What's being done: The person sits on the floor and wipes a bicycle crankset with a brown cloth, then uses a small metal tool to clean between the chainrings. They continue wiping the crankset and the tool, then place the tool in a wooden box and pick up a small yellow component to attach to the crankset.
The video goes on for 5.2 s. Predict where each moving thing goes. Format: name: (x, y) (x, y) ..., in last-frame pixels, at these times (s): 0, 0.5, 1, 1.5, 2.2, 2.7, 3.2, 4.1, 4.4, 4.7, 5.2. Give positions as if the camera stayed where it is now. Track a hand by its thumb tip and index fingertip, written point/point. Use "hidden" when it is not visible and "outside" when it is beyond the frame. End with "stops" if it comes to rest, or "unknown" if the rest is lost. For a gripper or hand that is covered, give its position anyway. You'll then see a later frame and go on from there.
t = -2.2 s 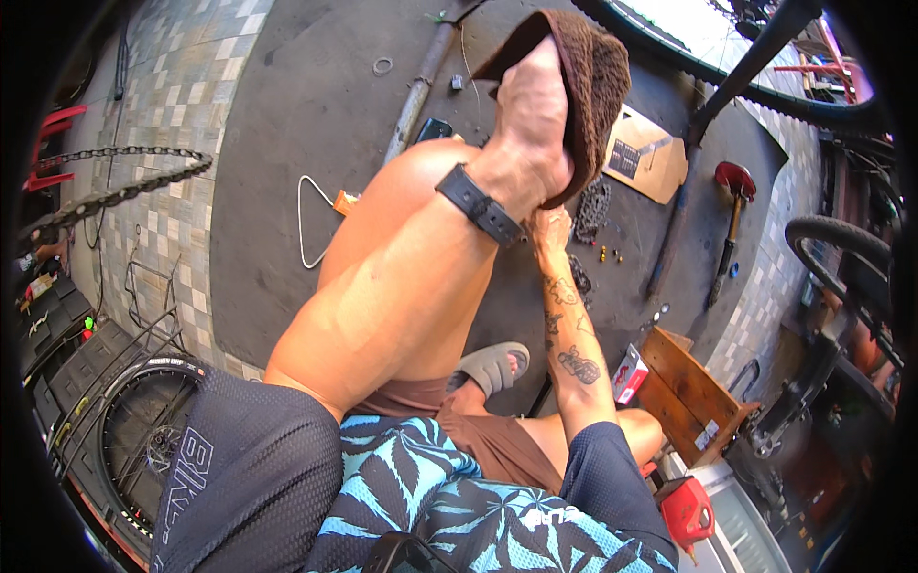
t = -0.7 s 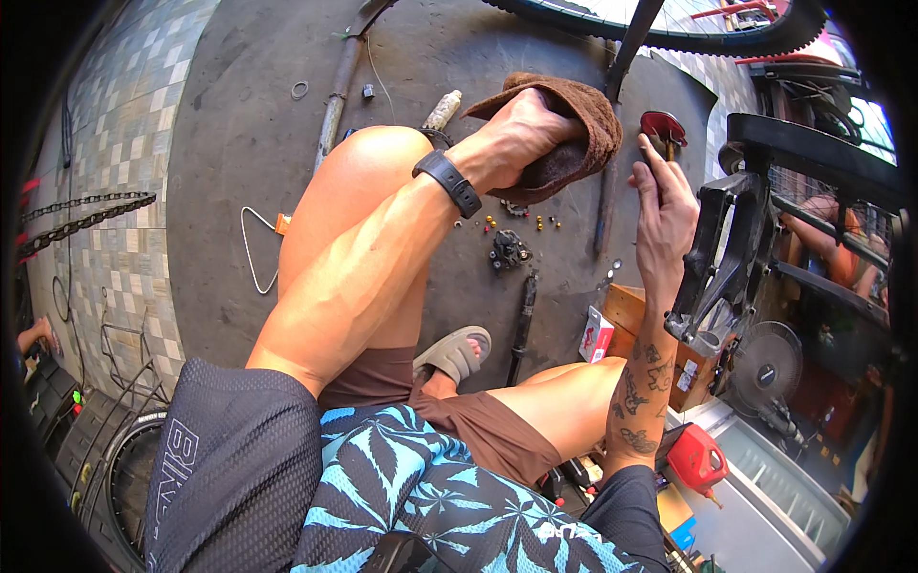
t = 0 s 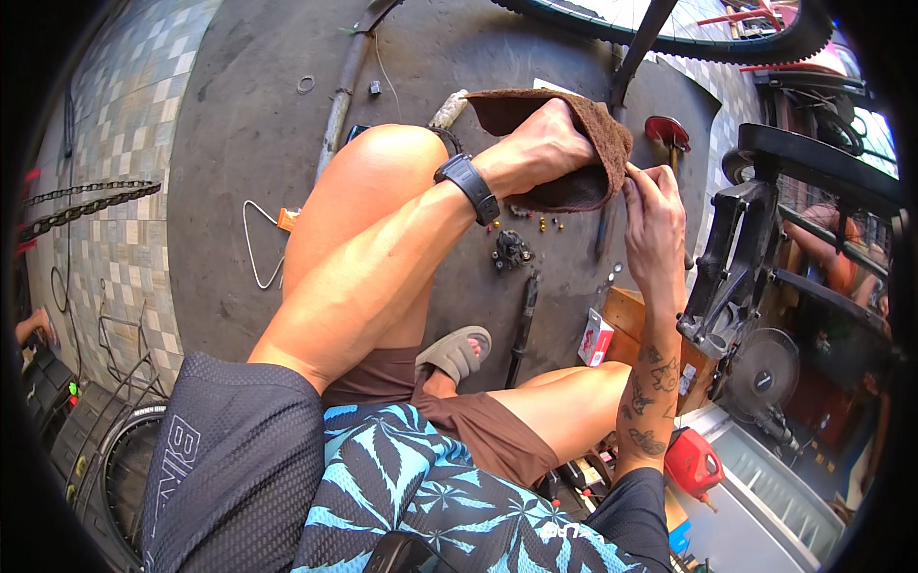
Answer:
brown cloth: (591, 143) (588, 165) (596, 159) (577, 133) (530, 120) (572, 120) (585, 124) (606, 177) (608, 178) stops
green T-handle hex key: hidden hidden hidden (595, 181) (574, 167) (644, 160) (646, 163) (639, 173) (642, 188) (634, 227) (633, 191)
left hand: (623, 152)/(623, 149) (606, 162)/(607, 156) (604, 147)/(610, 145) (581, 123)/(581, 116) (549, 123)/(550, 116) (587, 103)/(596, 106) (603, 133)/(614, 130) (597, 184)/(588, 178) (599, 189)/(590, 179) (602, 191)/(595, 182) (603, 182)/(596, 178)
right hand: (633, 183)/(631, 166) (628, 188)/(630, 168) (640, 200)/(646, 183) (554, 275)/(566, 276) (578, 178)/(588, 171) (638, 175)/(636, 147) (648, 196)/(633, 170) (644, 223)/(639, 210) (632, 222)/(642, 217) (634, 231)/(628, 220) (634, 222)/(641, 214)

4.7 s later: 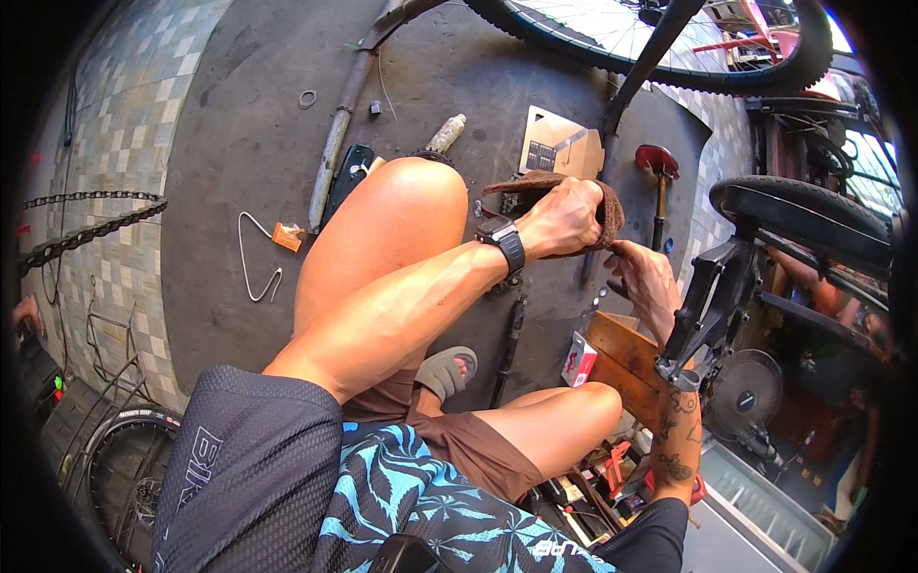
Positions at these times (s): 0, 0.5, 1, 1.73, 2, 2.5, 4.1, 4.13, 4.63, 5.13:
brown cloth: (602, 212) (600, 218) (596, 219) (595, 199) (598, 194) (568, 154) (610, 146) stops
green T-handle hex key: (621, 279) (625, 254) (625, 272) (626, 225) (620, 260) (564, 277) (615, 395) (614, 395) (636, 396) (687, 401)
left hand: (592, 223)/(585, 213) (593, 214)/(586, 209) (621, 196)/(625, 207) (618, 184)/(621, 182) (612, 191)/(610, 193) (568, 134)/(572, 138) (565, 259)/(546, 264) (559, 307)/(533, 316) (619, 352)/(610, 360) (594, 402)/(586, 401)
right hand: (620, 261)/(615, 250) (620, 252)/(628, 245) (630, 241)/(640, 240) (630, 223)/(626, 221) (630, 208)/(627, 198) (558, 223)/(559, 221) (610, 364)/(604, 349) (609, 366)/(605, 350) (604, 408)/(614, 396) (681, 410)/(682, 406)

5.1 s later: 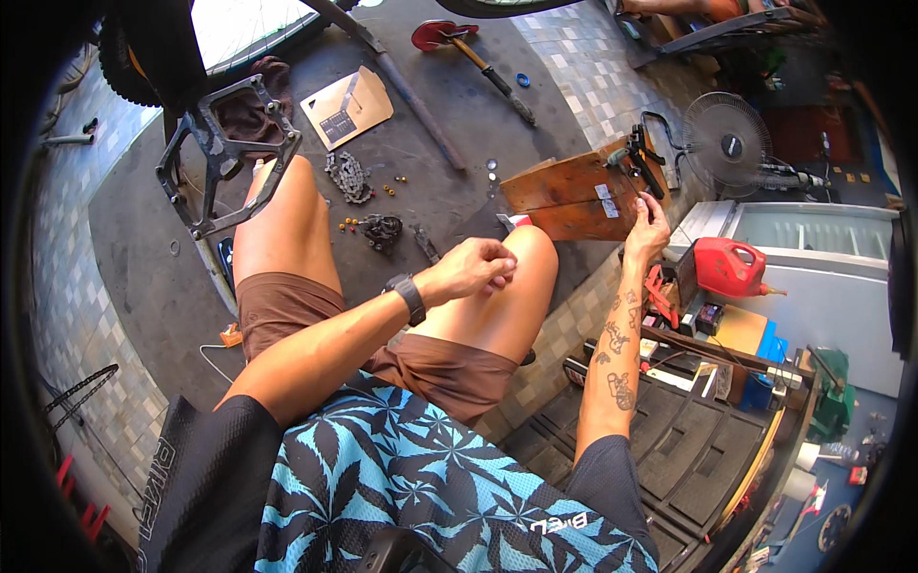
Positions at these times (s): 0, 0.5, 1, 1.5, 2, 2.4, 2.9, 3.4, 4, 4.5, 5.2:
green T-handle hex key: (635, 186) (629, 164) (629, 164) hidden hidden hidden hidden (370, 196) (407, 181) (404, 208) (344, 326)
wooden stool: (581, 196) (581, 196) (581, 196) (581, 196) (581, 196) (581, 196) (581, 196) (581, 196) (581, 196) (596, 228) (404, 339)
black pliers and chain tool: (643, 158) (643, 158) (643, 158) (651, 180) (645, 162) (647, 140) (601, 118) (426, 160) stops
left hand: (514, 261)/(515, 266) (452, 258)/(454, 263) (445, 313)/(443, 314) (647, 155)/(637, 135) (621, 134)/(609, 124) (641, 179)/(636, 179) (395, 178)/(383, 170) (358, 163)/(351, 161) (399, 147)/(400, 148) (423, 203)/(422, 203) (406, 256)/(372, 280)
right hand: (642, 199)/(642, 195) (608, 220)/(619, 211) (568, 320)/(592, 311) (654, 196)/(661, 199) (660, 192)/(657, 190) (657, 173)/(666, 168) (598, 139)/(614, 141) (421, 185)/(433, 175) (616, 225)/(613, 229) (680, 236)/(671, 227) (464, 326)/(452, 324)

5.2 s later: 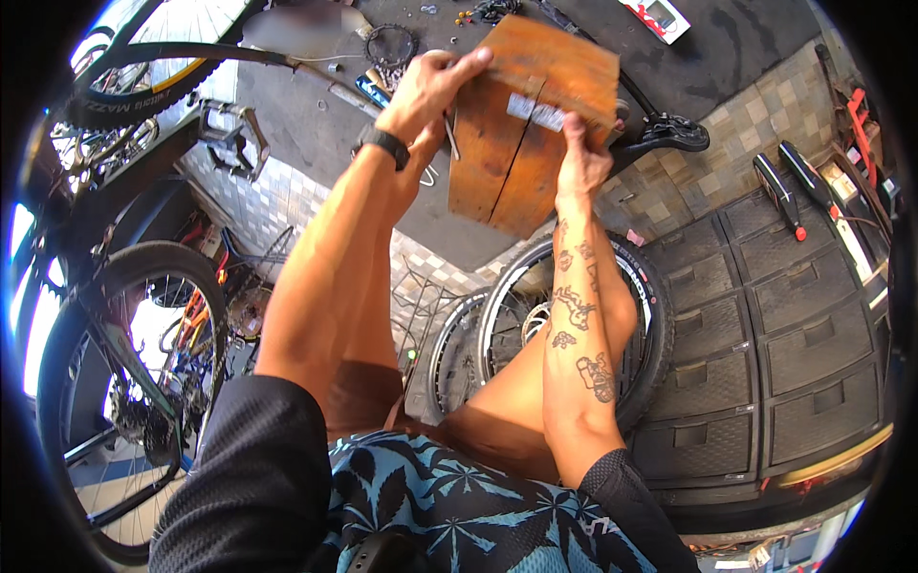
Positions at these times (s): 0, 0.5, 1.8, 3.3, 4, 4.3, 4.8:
green T-handle hex key: (450, 132) (494, 153) outside (456, 50) hidden hidden hidden
wooden stool: (528, 126) (508, 164) (518, 130) stops
left hand: (487, 53)/(471, 79) (498, 106)/(474, 110) outside (458, 55)/(456, 46) outside outside outside
right hand: (576, 112)/(583, 104) (543, 152)/(567, 168) (538, 47)/(549, 47) (484, 49)/(497, 60) unknown

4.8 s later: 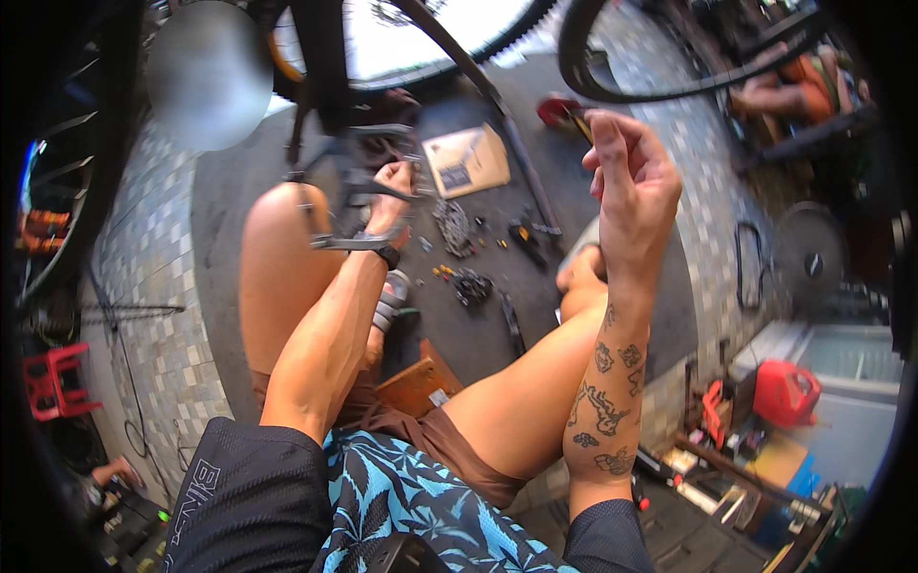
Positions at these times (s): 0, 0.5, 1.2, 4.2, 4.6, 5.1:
left hand: (412, 158)/(416, 165) (257, 21)/(262, 10) outside outside (294, 2)/outside (286, 10)/outside
right hand: (596, 117)/(591, 123) (388, 29)/(438, 10) (345, 50)/(358, 32) (443, 279)/(444, 276) (415, 330)/(416, 321) (423, 328)/(425, 319)

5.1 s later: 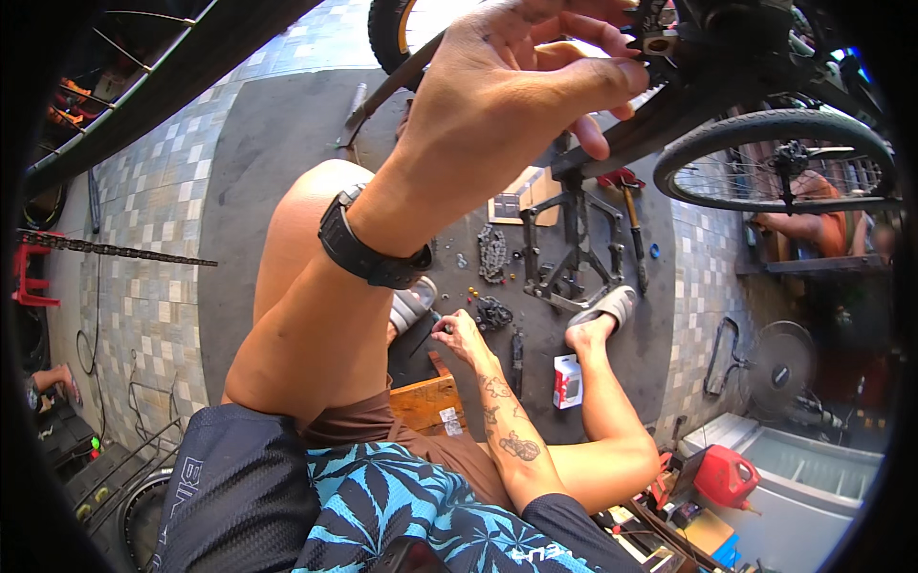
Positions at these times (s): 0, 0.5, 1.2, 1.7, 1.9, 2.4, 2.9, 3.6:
green T-handle hex key: (433, 329) (555, 331) (562, 286) (519, 313) (527, 324) (613, 432) (620, 389) (674, 247)
small gold bolt: hidden hidden (621, 354) (632, 361) (633, 351) (676, 326) (723, 256) (671, 56)
left hand: (628, 73)/(622, 18) (596, 74)/(596, 23) (566, 348)/(589, 312) (556, 319)/(572, 307) (562, 341)/(577, 322) (565, 447)/(616, 440) (535, 305)/(583, 306) (645, 53)/(651, 36)
right hand: (434, 339)/(437, 330) (548, 354)/(551, 348) (630, 364)/(630, 344) (641, 384)/(638, 350) (640, 377)/(632, 342) (659, 378)/(655, 319) (680, 332)/(664, 286) (698, 138)/(667, 125)

